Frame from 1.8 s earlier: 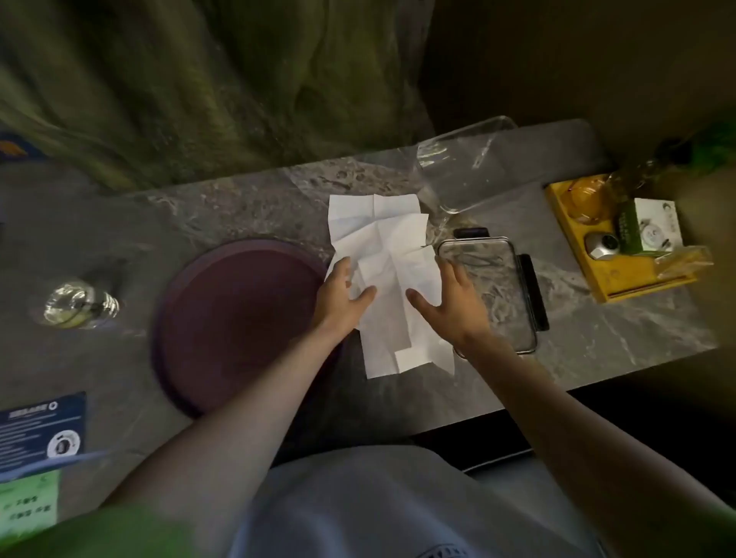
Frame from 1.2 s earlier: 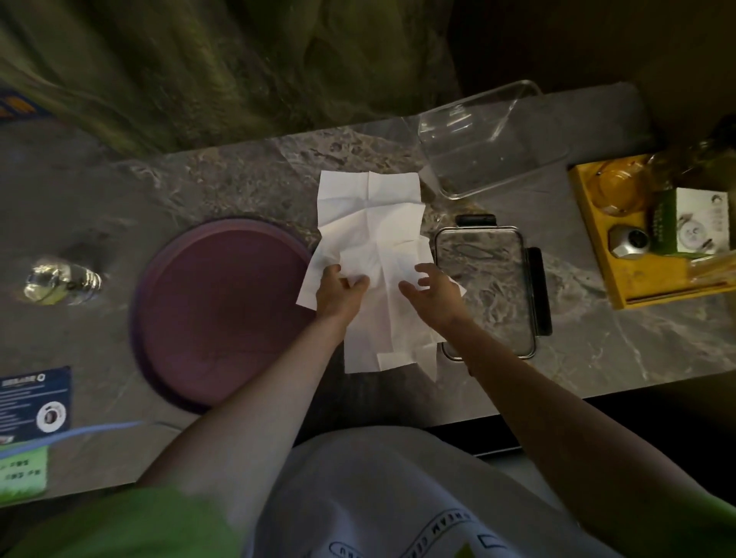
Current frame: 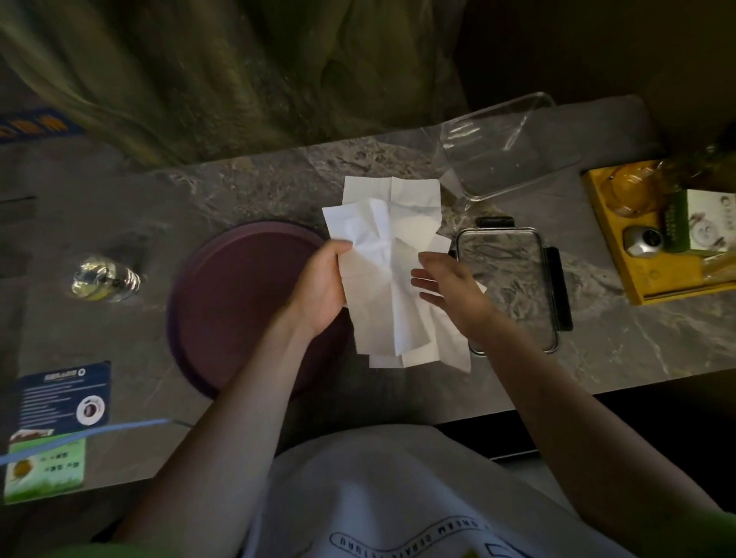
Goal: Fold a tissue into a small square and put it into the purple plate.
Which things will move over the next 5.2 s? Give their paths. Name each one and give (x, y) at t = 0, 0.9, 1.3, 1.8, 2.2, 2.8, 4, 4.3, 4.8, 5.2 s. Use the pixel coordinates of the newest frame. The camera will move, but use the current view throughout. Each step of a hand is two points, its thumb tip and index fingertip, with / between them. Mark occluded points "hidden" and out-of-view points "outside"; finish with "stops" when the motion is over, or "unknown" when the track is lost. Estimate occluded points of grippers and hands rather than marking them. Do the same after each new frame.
white paper tissue: (375, 276) (193, 286) (198, 296) (225, 275) (227, 292) (201, 269) (257, 289) (246, 290) (234, 277) (230, 275)
left hand: (353, 244)/(373, 234) (165, 262)/(202, 262) (163, 280)/(172, 274) (136, 329)/(166, 270) (168, 292)/(162, 272) (128, 260)/(115, 258) (192, 304)/(193, 282) (173, 296)/(171, 291) (154, 294)/(161, 290) (213, 320)/(216, 252)
right hand: (421, 257)/(418, 258) (227, 272)/(229, 232) (214, 256)/(209, 257) (248, 244)/(259, 215) (254, 267)/(254, 226) (259, 237)/(263, 236) (302, 283)/(290, 265) (318, 268)/(278, 265) (283, 242)/(270, 236) (233, 266)/(205, 233)

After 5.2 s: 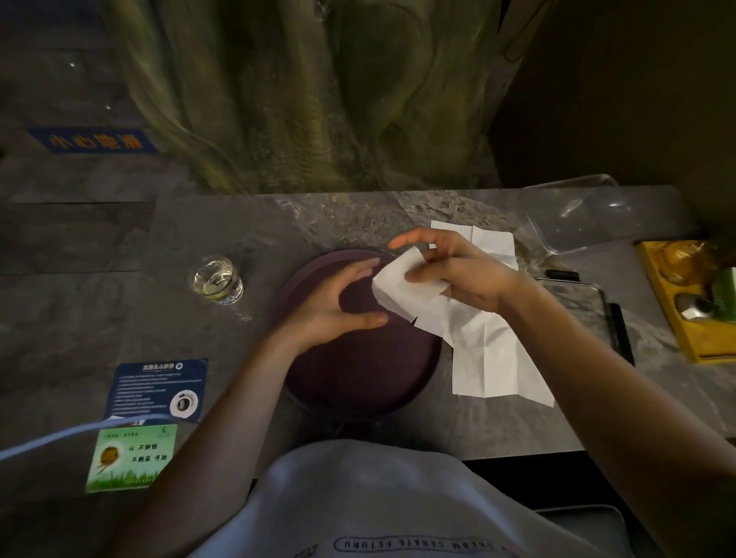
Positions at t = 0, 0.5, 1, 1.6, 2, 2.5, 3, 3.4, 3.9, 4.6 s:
white paper tissue: (405, 285) (372, 311) (377, 321) (383, 307) (383, 295) (376, 299) (370, 294) (363, 283) (355, 272) (354, 272)
left hand: (388, 320)/(382, 265) (373, 298)/(376, 284) (357, 307)/(361, 283) (343, 294)/(366, 292) (361, 291)/(365, 266) (367, 296)/(363, 278) (352, 302)/(350, 291) (340, 286)/(335, 277) (332, 276)/(328, 269) (332, 275)/(329, 271)
right hand: (411, 278)/(391, 248) (400, 278)/(390, 278) (390, 305)/(387, 289) (406, 292)/(390, 288) (400, 291)/(392, 272) (395, 288)/(401, 263) (393, 290)/(397, 284) (387, 281)/(388, 281) (380, 273)/(376, 274) (378, 274)/(377, 275)

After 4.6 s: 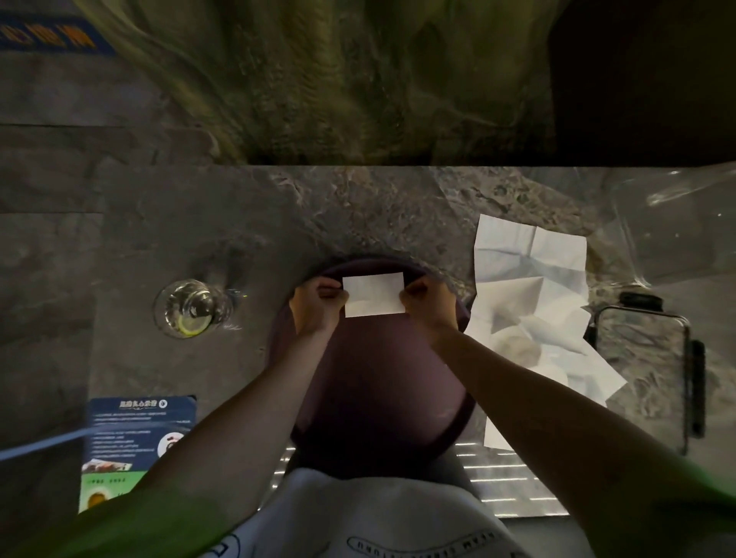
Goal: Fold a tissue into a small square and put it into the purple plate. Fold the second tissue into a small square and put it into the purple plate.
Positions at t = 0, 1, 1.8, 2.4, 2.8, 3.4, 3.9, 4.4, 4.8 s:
white paper tissue: (531, 253) (531, 253) (538, 258) (547, 294) (526, 350) (443, 394) (430, 401) (444, 405) (433, 412)
left hand: (346, 296)/(342, 289) (478, 298)/(459, 275) (494, 267)/(490, 267) (493, 286)/(497, 266) (464, 345)/(479, 312) (374, 399)/(378, 391) (345, 414)/(349, 406) (327, 408)/(347, 431) (338, 420)/(336, 393)
right hand: (405, 293)/(403, 293) (581, 300)/(593, 288) (586, 287)/(595, 282) (617, 318)/(630, 287) (600, 348)/(589, 323) (524, 407)/(523, 372) (520, 402)/(520, 367) (544, 400)/(550, 395) (563, 378)/(548, 379)

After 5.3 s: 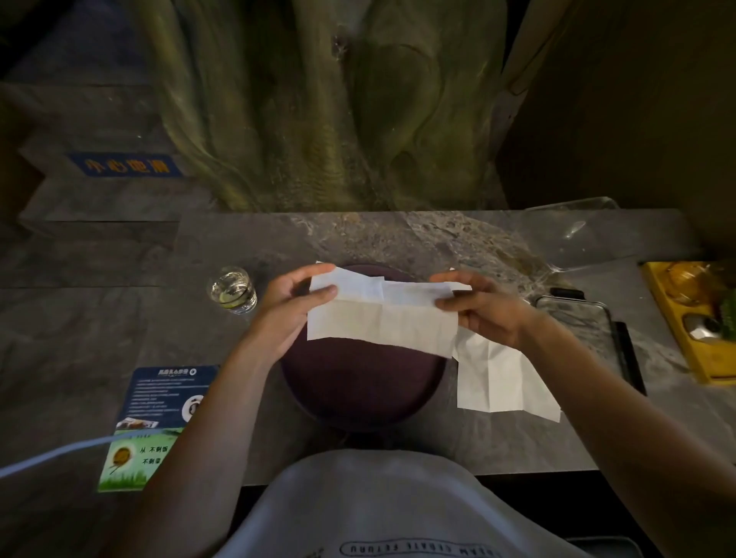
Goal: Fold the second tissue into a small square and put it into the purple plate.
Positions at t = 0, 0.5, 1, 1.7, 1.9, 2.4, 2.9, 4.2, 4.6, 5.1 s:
white paper tissue: (383, 311) (384, 313) (387, 295) (389, 283) (387, 291) (391, 302) (374, 315) (361, 284) (362, 288) (351, 287)
left hand: (340, 296)/(337, 271) (342, 305)/(345, 290) (338, 286)/(339, 287) (368, 284)/(369, 253) (385, 293)/(383, 264) (379, 298)/(372, 285) (351, 310)/(350, 300) (345, 285)/(343, 280) (343, 286)/(338, 285) (349, 277)/(341, 272)
right hand: (440, 305)/(429, 281) (433, 315)/(426, 289) (441, 280)/(445, 287) (416, 271)/(407, 253) (391, 288)/(381, 270) (389, 295)/(379, 284) (402, 305)/(403, 299) (382, 287)/(384, 280) (384, 287)/(385, 283) (409, 280)/(410, 274)

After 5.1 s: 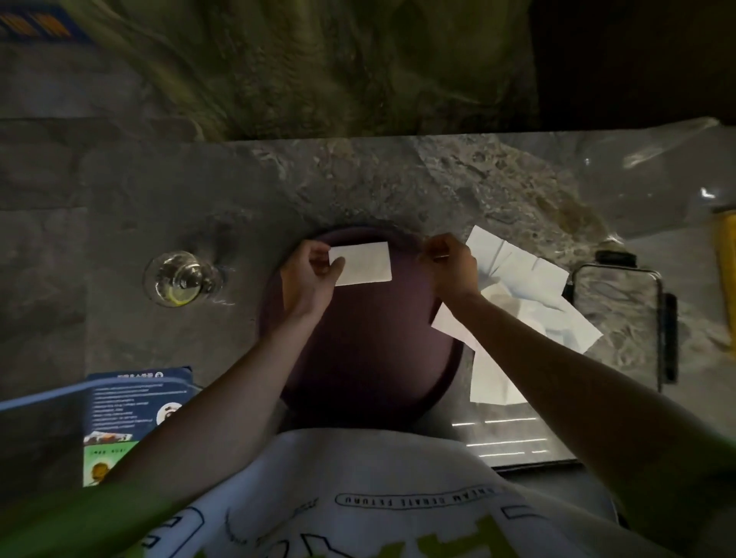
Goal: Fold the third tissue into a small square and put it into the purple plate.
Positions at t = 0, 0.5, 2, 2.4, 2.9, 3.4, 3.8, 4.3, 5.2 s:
white paper tissue: (517, 345) (517, 345) (514, 309) (451, 304) (367, 315) (355, 330) (393, 311) (396, 320) (394, 318)
left hand: (342, 260)/(331, 251) (445, 293)/(427, 269) (521, 361)/(490, 297) (430, 354)/(432, 331) (377, 369)/(376, 318) (340, 391)/(345, 355) (328, 378)/(309, 301) (329, 356)/(319, 319) (315, 343)/(318, 325)
right hand: (422, 259)/(423, 249) (555, 305)/(577, 283) (588, 341)/(557, 329) (526, 315)/(497, 301) (436, 345)/(443, 281) (427, 348)/(412, 331) (458, 312)/(443, 310) (464, 325)/(480, 265) (473, 306)/(453, 300)

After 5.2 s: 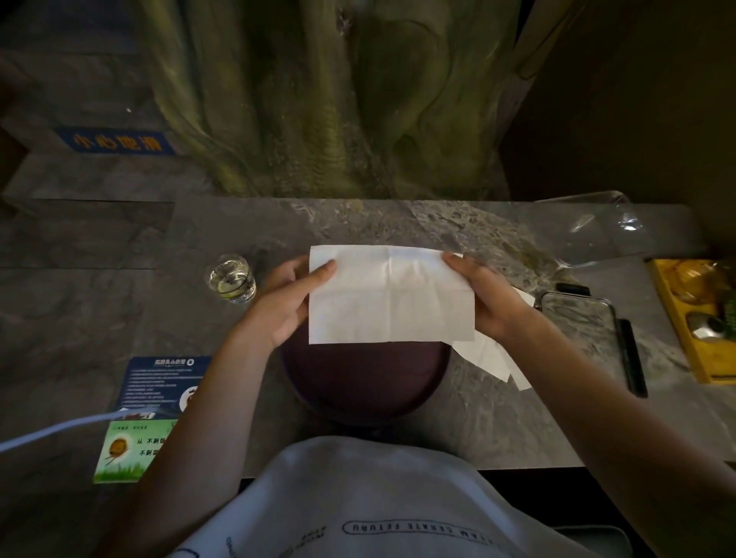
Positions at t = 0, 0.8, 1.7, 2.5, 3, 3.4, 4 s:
white paper tissue: (391, 295) (394, 296) (395, 293) (380, 318) (387, 290) (388, 310) (374, 317)
left hand: (336, 268)/(339, 262) (329, 293)/(341, 279) (373, 321)/(368, 269) (371, 293)/(381, 289) (363, 286)/(374, 282) (351, 290)/(374, 289) (372, 319)/(370, 300)
right hand: (442, 257)/(430, 263) (451, 278)/(440, 265) (419, 271)/(410, 239) (393, 304)/(388, 295) (406, 285)/(396, 286) (410, 284)/(395, 281) (395, 303)/(397, 288)

